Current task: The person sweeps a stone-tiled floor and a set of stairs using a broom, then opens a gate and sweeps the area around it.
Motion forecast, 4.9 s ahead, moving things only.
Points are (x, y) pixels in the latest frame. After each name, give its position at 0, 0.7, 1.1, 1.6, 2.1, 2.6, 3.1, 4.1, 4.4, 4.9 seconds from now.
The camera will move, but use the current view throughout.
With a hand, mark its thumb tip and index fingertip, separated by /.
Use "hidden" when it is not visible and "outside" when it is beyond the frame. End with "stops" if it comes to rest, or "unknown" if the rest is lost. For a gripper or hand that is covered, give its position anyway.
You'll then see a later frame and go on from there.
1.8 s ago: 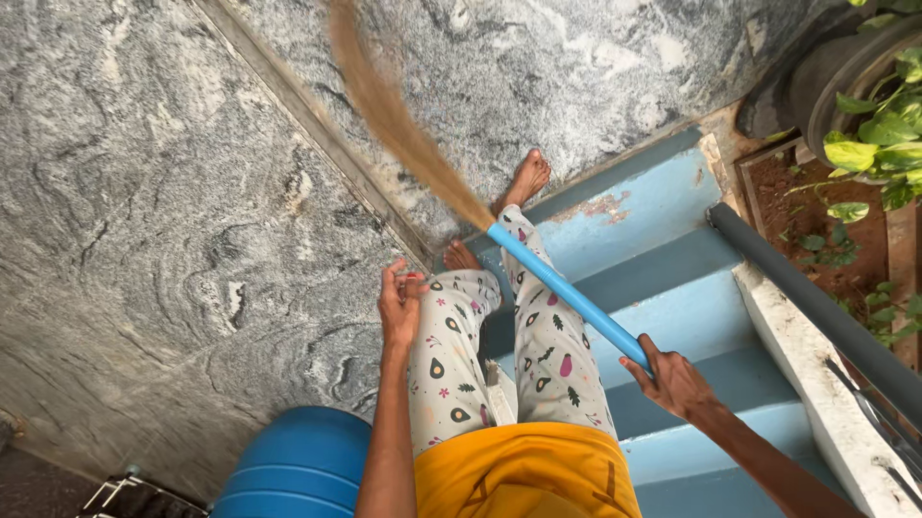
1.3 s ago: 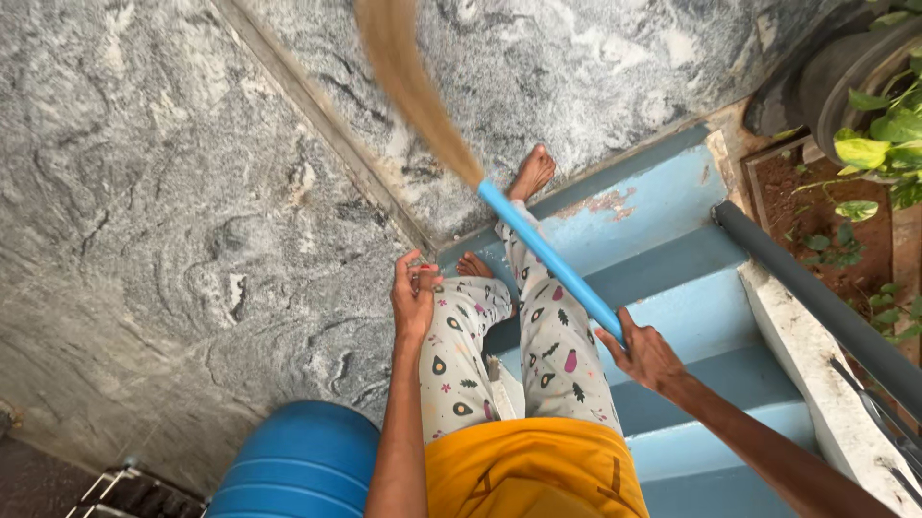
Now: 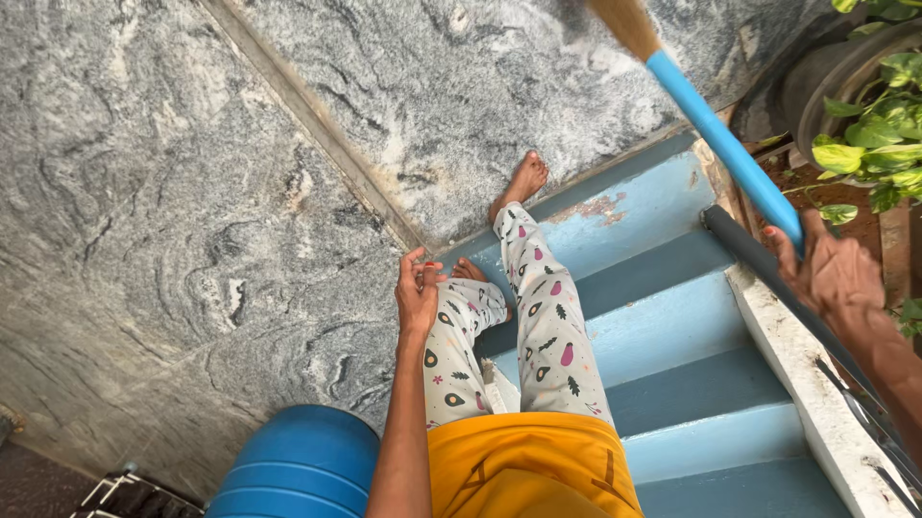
grass broom with blue handle: (660, 63) (483, 117) (388, 177) (333, 118) (266, 128) (268, 30) (222, 11) (362, 108) (472, 111) outside
left hand: (428, 268)/(422, 250) (424, 254)/(416, 238) (408, 251)/(403, 237) (333, 216)/(332, 201) (324, 221)/(321, 208) (315, 200)/(316, 186) (311, 208)/(307, 197) (314, 204)/(314, 188) (310, 191)/(308, 175) (310, 211)/(309, 197)
right hand: (776, 237)/(809, 236) (551, 272)/(570, 276) (502, 262)/(523, 251) (448, 231)/(473, 229) (415, 249)/(441, 238) (374, 218)/(402, 217) (349, 202)/(377, 203) (483, 256)/(509, 258) (539, 259)/(567, 267) (471, 189)/(502, 175)

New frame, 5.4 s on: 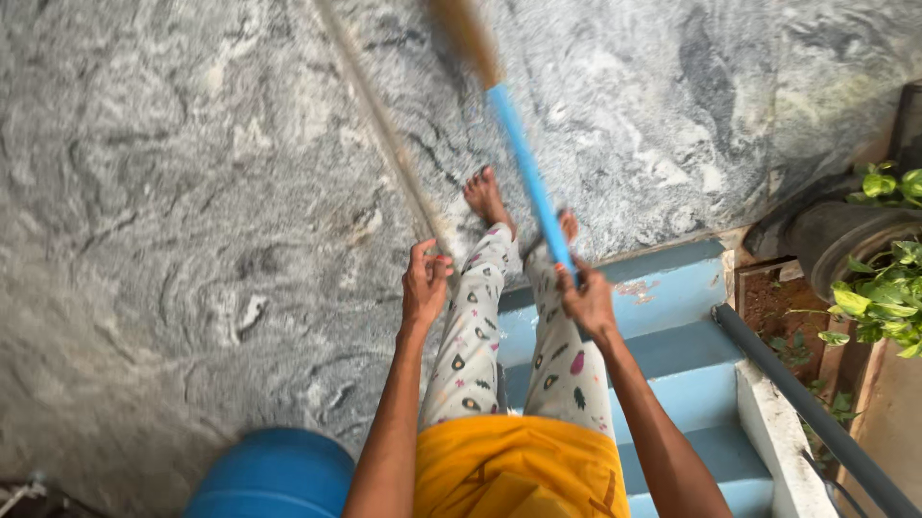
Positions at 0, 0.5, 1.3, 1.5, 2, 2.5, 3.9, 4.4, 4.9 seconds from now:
grass broom with blue handle: (498, 96) (530, 16) (426, 6) outside outside outside outside outside outside
left hand: (440, 256)/(433, 241) (431, 272)/(419, 259) (460, 204)/(448, 190) (452, 181)/(440, 169) (437, 160)/(427, 147) (317, 64)/(305, 47) (277, 37)/(272, 25) (271, 12)/(263, 0) (274, 31)/(266, 18)
right hand: (554, 267)/(560, 252) (529, 233)/(558, 196) (560, 205)/(570, 170) (607, 196)/(618, 178) (566, 138)/(591, 101) (424, 61)/(453, 27) outside outside outside

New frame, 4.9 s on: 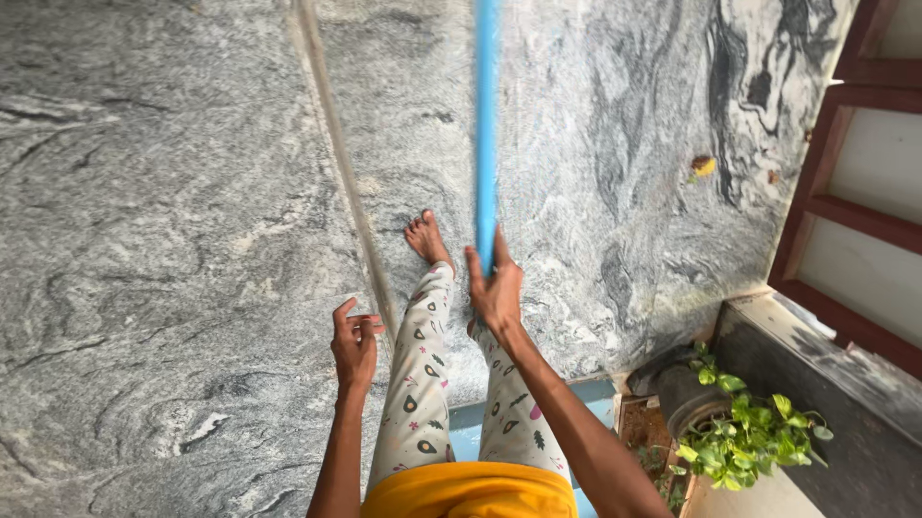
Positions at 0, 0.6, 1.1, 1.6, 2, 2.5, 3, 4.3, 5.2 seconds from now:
grass broom with blue handle: (487, 86) (602, 106) (535, 122) (626, 176) (750, 170) (606, 267) (777, 221) outside outside
left hand: (365, 321)/(356, 302) (375, 308)/(365, 287) (427, 320)/(414, 297) (523, 312)/(515, 285) (516, 318)/(506, 294) (560, 295)/(551, 270) (553, 279)/(547, 250) (574, 93)/(576, 56) (586, 58)/(579, 27)
right hand: (470, 248)/(496, 225) (574, 173)/(572, 177) (568, 340)/(576, 328) (639, 324)/(635, 326) (719, 348)/(704, 344) (664, 380)/(663, 377) (753, 335)/(732, 332) (723, 92)/(711, 101) (792, 31)/(760, 48)

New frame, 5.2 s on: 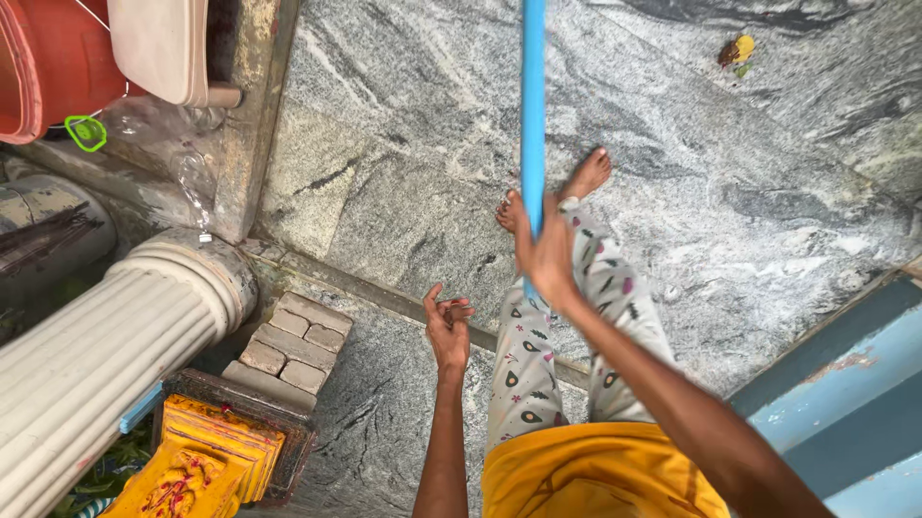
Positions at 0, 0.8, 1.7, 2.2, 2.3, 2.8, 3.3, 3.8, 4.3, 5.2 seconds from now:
grass broom with blue handle: (533, 79) outside (809, 74) (795, 166) (802, 154) (571, 357) (677, 172) (595, 378) (774, 188) (778, 355)
left hand: (457, 303)/(442, 285) (520, 258)/(498, 234) (539, 188)/(541, 151) (472, 52)/(483, 3) (445, 37)/outside (479, 19)/outside (467, 2)/outside (530, 25)/outside outside (663, 137)/(675, 104)
right hand: (520, 211)/(525, 212) (740, 212)/(741, 196) (793, 320)/(806, 298) (729, 342)/(746, 336) (714, 359)/(742, 349) (522, 383)/(498, 384) (540, 248)/(525, 247) (528, 375)/(515, 368) (627, 261)/(615, 252) (697, 341)/(684, 341)

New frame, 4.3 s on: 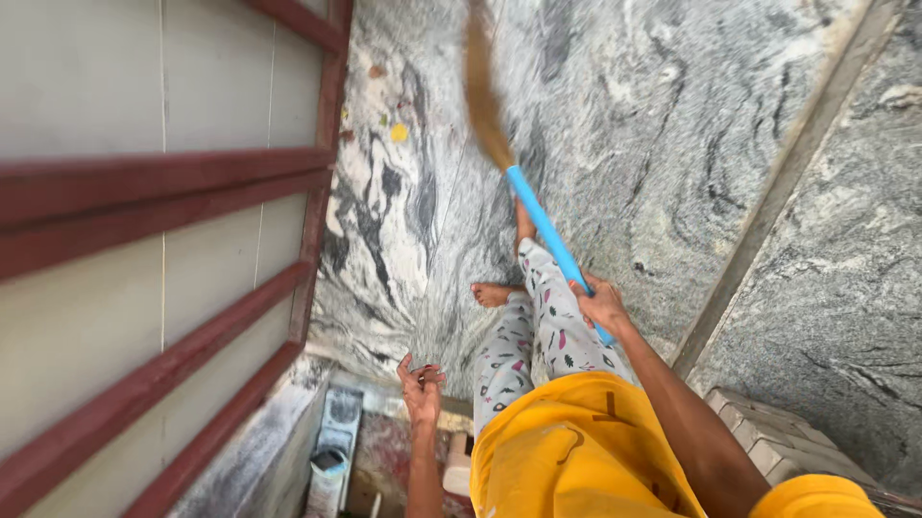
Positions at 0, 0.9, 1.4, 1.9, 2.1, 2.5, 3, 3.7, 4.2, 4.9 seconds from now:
grass broom with blue handle: (514, 174) (704, 22) outside outside outside outside (580, 30) (499, 63) (455, 94) (457, 154)
left hand: (428, 370)/(410, 353) (489, 285)/(471, 271) (498, 258)/(482, 244) (482, 274)/(478, 264) (495, 268)/(480, 263) (501, 257)/(482, 247) (485, 267)/(468, 258) (457, 284)/(444, 270) (361, 327)/(339, 312) (337, 347)/(316, 333)
right hand: (576, 288)/(576, 281) (680, 141)/(686, 140) (669, 155)/(678, 147) outside (635, 31)/(625, 37) (692, 127)/(705, 116) (677, 166)/(684, 133) (610, 193)/(609, 158) (577, 198)/(571, 160) (515, 266)/(525, 245)

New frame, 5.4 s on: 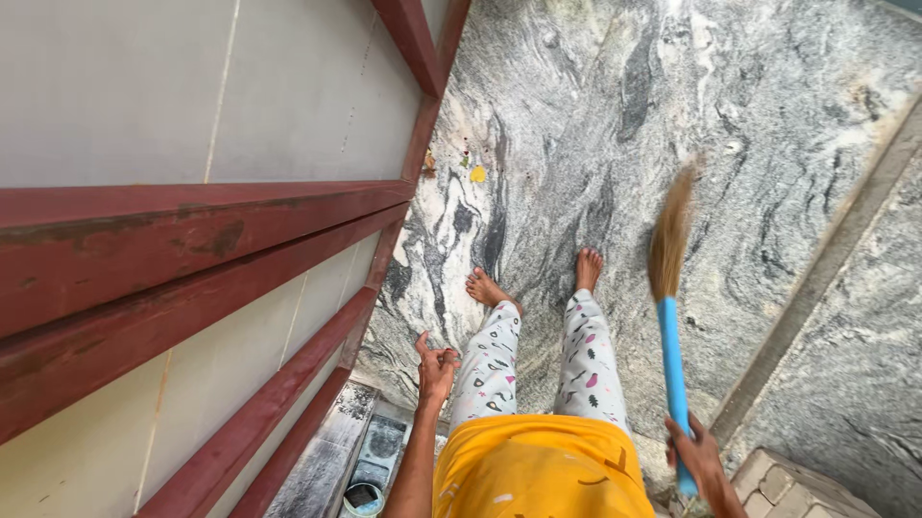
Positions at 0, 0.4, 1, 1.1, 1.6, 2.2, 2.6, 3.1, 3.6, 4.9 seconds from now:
grass broom with blue handle: (667, 305) (551, 280) (566, 269) (555, 286) (544, 328) (564, 365) outside outside (274, 387) (362, 453)
left hand: (447, 351)/(424, 332) (446, 349)/(433, 340) (434, 385)/(403, 366) (413, 398)/(383, 381) unknown
right hand: (659, 411)/(668, 406) (586, 391)/(597, 367) (607, 392)/(607, 370) (599, 387)/(598, 376) (597, 395)/(594, 385) (611, 390)/(602, 392) outside (83, 480)/(42, 508) (217, 357)/(195, 363) (351, 377)/(346, 389)

